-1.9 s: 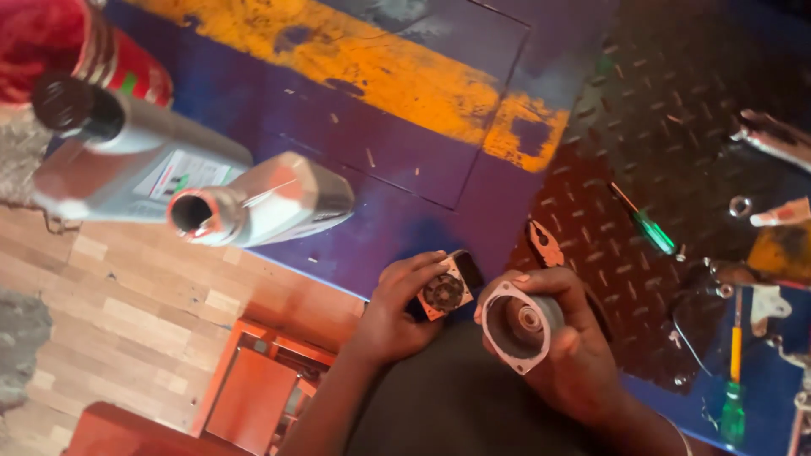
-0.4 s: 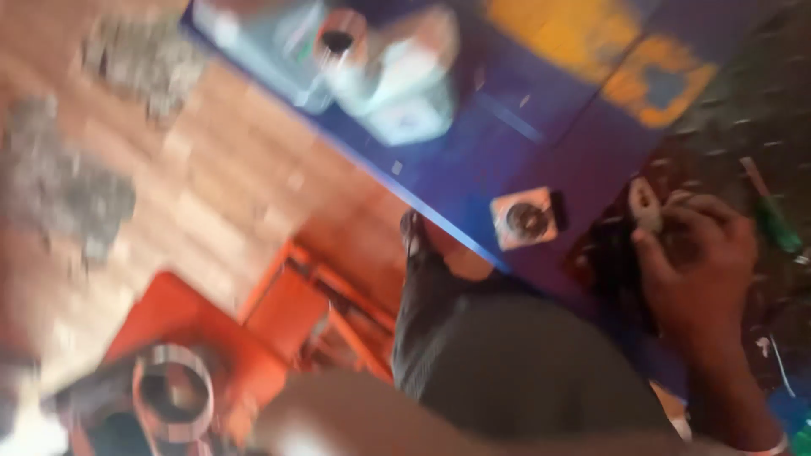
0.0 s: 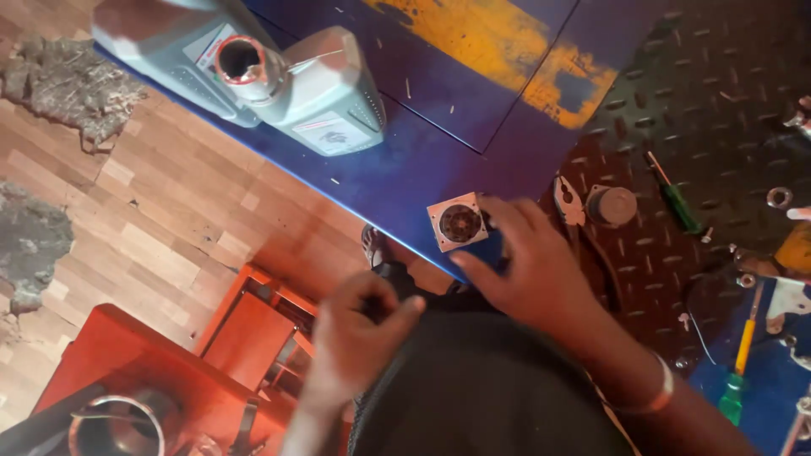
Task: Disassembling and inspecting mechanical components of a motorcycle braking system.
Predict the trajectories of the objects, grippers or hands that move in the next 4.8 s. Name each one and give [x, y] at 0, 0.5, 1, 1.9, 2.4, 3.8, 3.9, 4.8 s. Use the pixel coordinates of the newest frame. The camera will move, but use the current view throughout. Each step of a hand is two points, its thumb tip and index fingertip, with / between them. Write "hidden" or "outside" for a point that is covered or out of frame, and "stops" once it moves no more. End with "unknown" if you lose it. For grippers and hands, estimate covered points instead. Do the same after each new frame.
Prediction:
silver and black ABS pump module: [461, 223] [474, 241] [457, 259] [428, 247] [412, 244] [426, 241] [426, 240] [436, 286]
left hand: [417, 302]/[383, 314] [439, 252]/[451, 248] [434, 226]/[478, 201] [393, 255]/[437, 177] [388, 268]/[418, 193] [408, 243]/[437, 183] [405, 247]/[431, 181] [449, 290]/[463, 253]
right hand: [469, 248]/[486, 205] [492, 264]/[500, 227] [502, 315]/[520, 268] [498, 311]/[517, 253] [470, 307]/[471, 278] [484, 292]/[501, 229] [489, 294]/[505, 230] [494, 322]/[499, 282]

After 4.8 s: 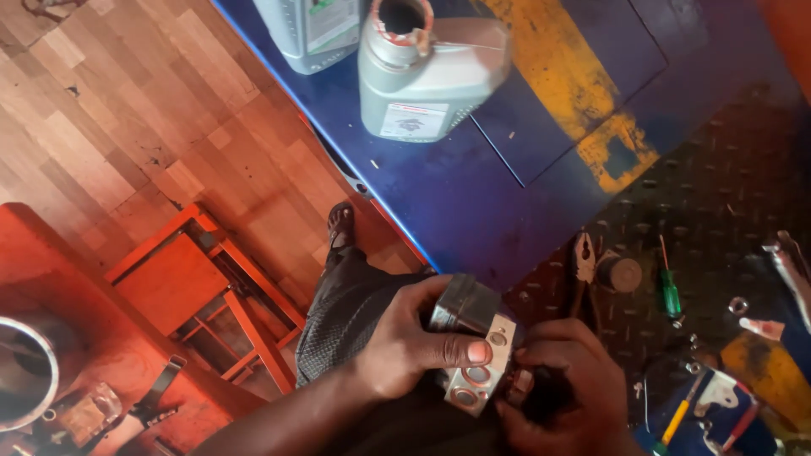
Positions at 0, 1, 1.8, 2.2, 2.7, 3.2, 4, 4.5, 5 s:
silver and black ABS pump module: [476, 350] [464, 315] [494, 282] [502, 275] [509, 256] [512, 259] [523, 268] stops
long screwdriver with yellow shaft and green handle: [674, 423] [674, 423] [674, 423] [674, 423] [674, 423] [678, 439] outside [571, 391] [599, 388]
left hand: [485, 354]/[491, 306] [437, 260]/[480, 270] [450, 217]/[527, 265] [460, 219]/[531, 252] [489, 207]/[519, 237] [503, 215]/[527, 242] [514, 230]/[539, 256] [515, 240]/[533, 257] [521, 244]/[537, 259]
right hand: [502, 387]/[525, 350] [516, 372]/[550, 310] [531, 355]/[565, 298] [609, 298]/[635, 272] [632, 309]/[659, 295] [661, 362]/[681, 358] outside outside/[590, 431] outside/[628, 427]

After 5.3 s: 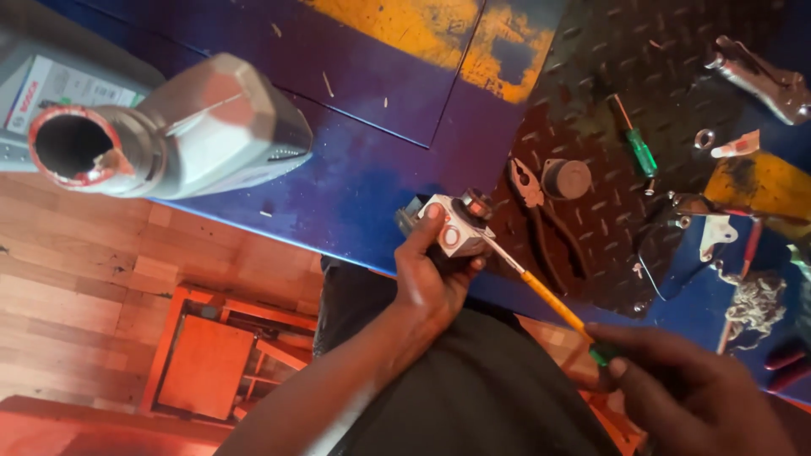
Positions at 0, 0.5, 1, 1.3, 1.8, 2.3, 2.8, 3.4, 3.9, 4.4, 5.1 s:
silver and black ABS pump module: [450, 228] [447, 223] [444, 225] [445, 227] [456, 244] [441, 232] [439, 228] [438, 228] [453, 236] [464, 279] [473, 246]
long screwdriver with yellow shaft and green handle: [560, 309] [541, 312] [526, 299] [554, 313] [581, 326] [547, 313] [536, 317] [530, 319] [548, 350] [562, 372] [556, 328]
left hand: [431, 208]/[460, 207] [428, 202]/[451, 203] [424, 206]/[450, 202] [421, 209]/[450, 205] [446, 232]/[465, 222] [420, 215]/[452, 207] [418, 211]/[450, 204] [416, 212]/[446, 205] [445, 237]/[458, 212] [482, 333]/[446, 239] [491, 279]/[459, 228]
right hand: [616, 370]/[605, 342] [579, 377]/[570, 342] [559, 369]/[555, 333] [605, 377]/[593, 345] [654, 374]/[637, 349] [608, 378]/[597, 348] [584, 389]/[573, 351] [571, 389]/[563, 356] unknown

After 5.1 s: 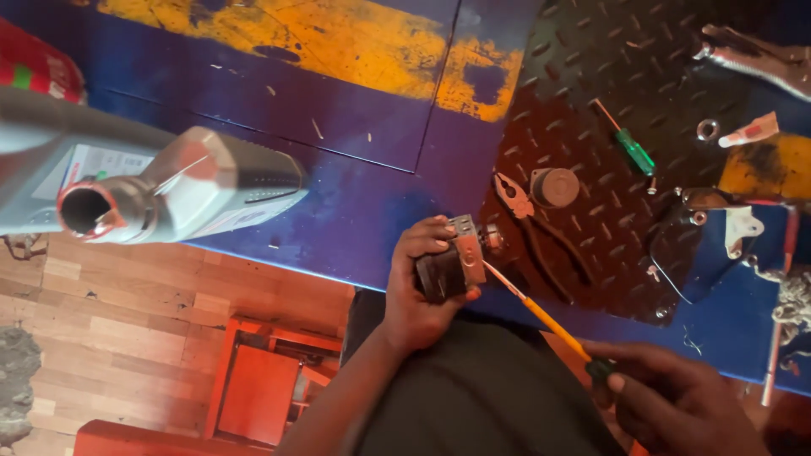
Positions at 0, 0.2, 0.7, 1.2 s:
long screwdriver with yellow shaft and green handle: [561, 333] [552, 328] [571, 279] [546, 303]
right hand: [612, 383]/[598, 355] [603, 366]/[588, 345] [622, 273]/[613, 273] [588, 329]/[587, 327]

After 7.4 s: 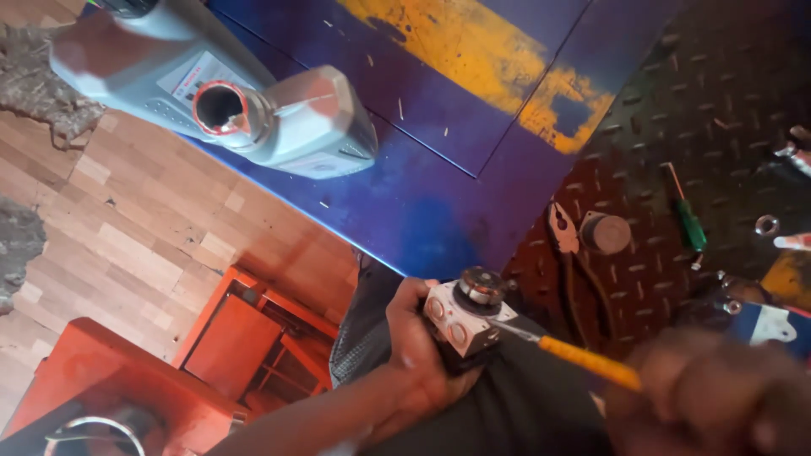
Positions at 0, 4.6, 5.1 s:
silver and black ABS pump module: [464, 318] [466, 273] [475, 274]
left hand: [439, 279]/[474, 282] [420, 243]/[454, 239] [431, 256]/[437, 241]

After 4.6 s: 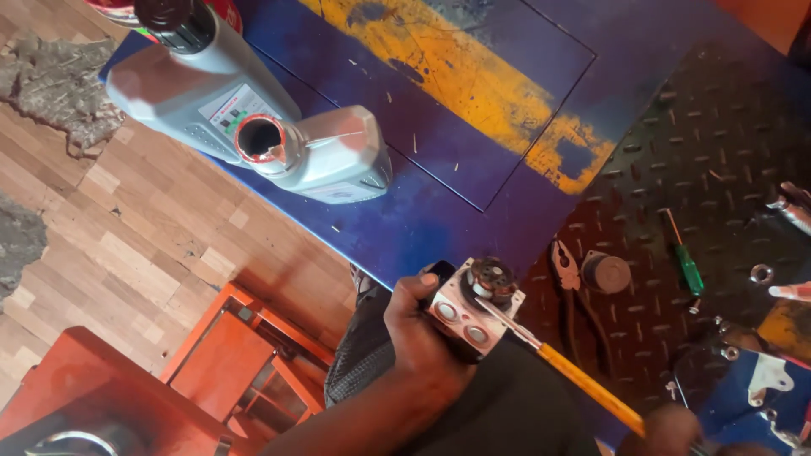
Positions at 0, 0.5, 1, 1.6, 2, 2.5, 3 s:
silver and black ABS pump module: [471, 308] [479, 310] [477, 316] [494, 330] [501, 352] [516, 426] [507, 412]
long screwdriver with yellow shaft and green handle: hidden hidden [631, 384] [633, 340] [635, 307] stops
left hand: [430, 277]/[462, 275] [439, 289]/[445, 276] [449, 301]/[452, 280] [482, 327]/[469, 288] [501, 368]/[484, 309] [522, 441]/[516, 380] [514, 421]/[505, 355]

